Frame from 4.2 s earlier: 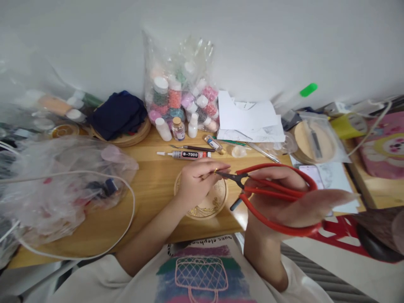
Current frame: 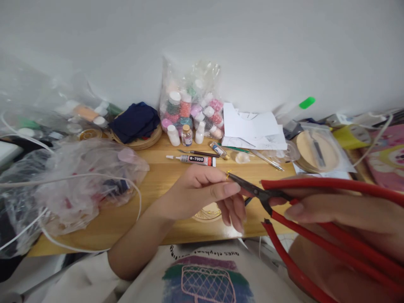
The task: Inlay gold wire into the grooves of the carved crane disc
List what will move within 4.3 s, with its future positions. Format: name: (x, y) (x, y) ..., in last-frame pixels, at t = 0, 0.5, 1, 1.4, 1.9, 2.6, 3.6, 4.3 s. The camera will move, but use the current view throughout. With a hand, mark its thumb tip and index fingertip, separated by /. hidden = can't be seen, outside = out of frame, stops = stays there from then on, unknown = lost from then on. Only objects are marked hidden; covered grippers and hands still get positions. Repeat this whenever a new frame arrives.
red-handled scissors: hidden hidden (255, 180) (244, 182) (263, 173) (293, 188) (288, 196) (268, 200)
short piece of gold wire: (227, 174) (226, 175) (213, 169) hidden hidden hidden hidden (210, 171)
left hand: (255, 186)/(249, 223) (254, 186)/(245, 214) (227, 141)/(226, 169) (229, 144)/(220, 169) (218, 139)/(216, 163) (206, 148)/(215, 141) (234, 106)/(238, 95) (190, 153)/(217, 157)

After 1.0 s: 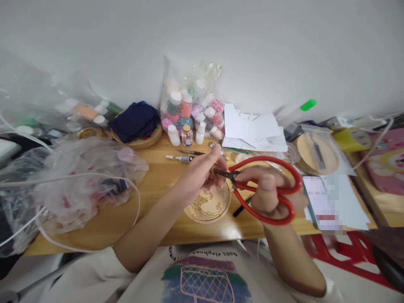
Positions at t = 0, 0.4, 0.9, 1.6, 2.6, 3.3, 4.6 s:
red-handled scissors: (256, 183) (244, 186) (263, 177) (293, 191) (283, 198) (267, 202) (262, 198)
left hand: (228, 143)/(227, 171) (230, 146)/(220, 170) (218, 140)/(216, 164) (206, 149)/(216, 142) (236, 108)/(240, 97) (190, 154)/(217, 158) (190, 158)/(220, 162)
right hand: (254, 176)/(232, 182) (243, 178)/(230, 187) (272, 171)/(243, 174) (297, 184)/(283, 184) (281, 193)/(273, 188) (278, 207)/(262, 200) (212, 180)/(209, 182)

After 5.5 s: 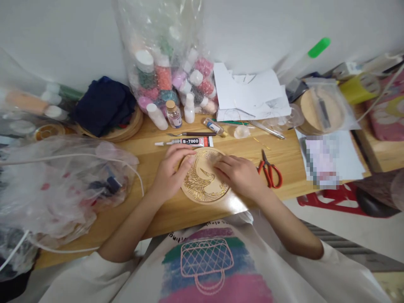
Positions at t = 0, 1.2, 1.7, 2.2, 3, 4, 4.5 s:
black tweezers: hidden (297, 187) (259, 172) (255, 171) (250, 169) (252, 169) (235, 185)
left hand: (193, 157)/(199, 155) (196, 167)/(202, 162) (184, 152)/(189, 149) (193, 151)/(201, 150) (189, 153)/(200, 155) stops
right hand: (217, 169)/(216, 169) (287, 174)/(291, 162) (249, 164)/(244, 161) (240, 164)/(241, 159) (237, 164)/(237, 162) (240, 165)/(240, 163) (224, 179)/(220, 175)

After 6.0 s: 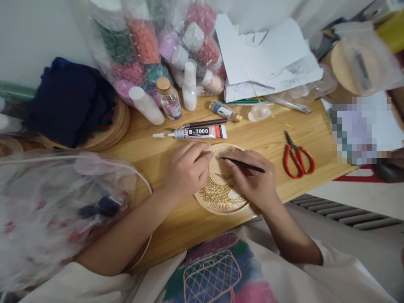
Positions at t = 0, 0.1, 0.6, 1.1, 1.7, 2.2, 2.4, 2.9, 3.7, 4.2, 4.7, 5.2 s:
black tweezers: (244, 165) (243, 166) (242, 167) (243, 167) (246, 165) (244, 165) (243, 165) (241, 163) (247, 161) (244, 160) (243, 158) (243, 154)
left hand: (205, 159)/(214, 156) (206, 160)/(215, 159) (211, 163)/(218, 162) (211, 164)/(218, 163) (210, 164)/(219, 163) (212, 163)/(219, 162) stops

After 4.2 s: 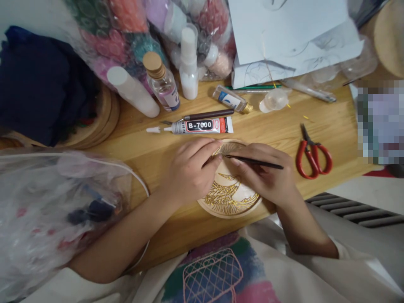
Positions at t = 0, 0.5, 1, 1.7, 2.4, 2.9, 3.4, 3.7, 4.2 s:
black tweezers: (254, 162) (253, 159) (253, 154) (257, 150) (257, 153) (256, 154) (257, 153) (256, 154) (254, 162)

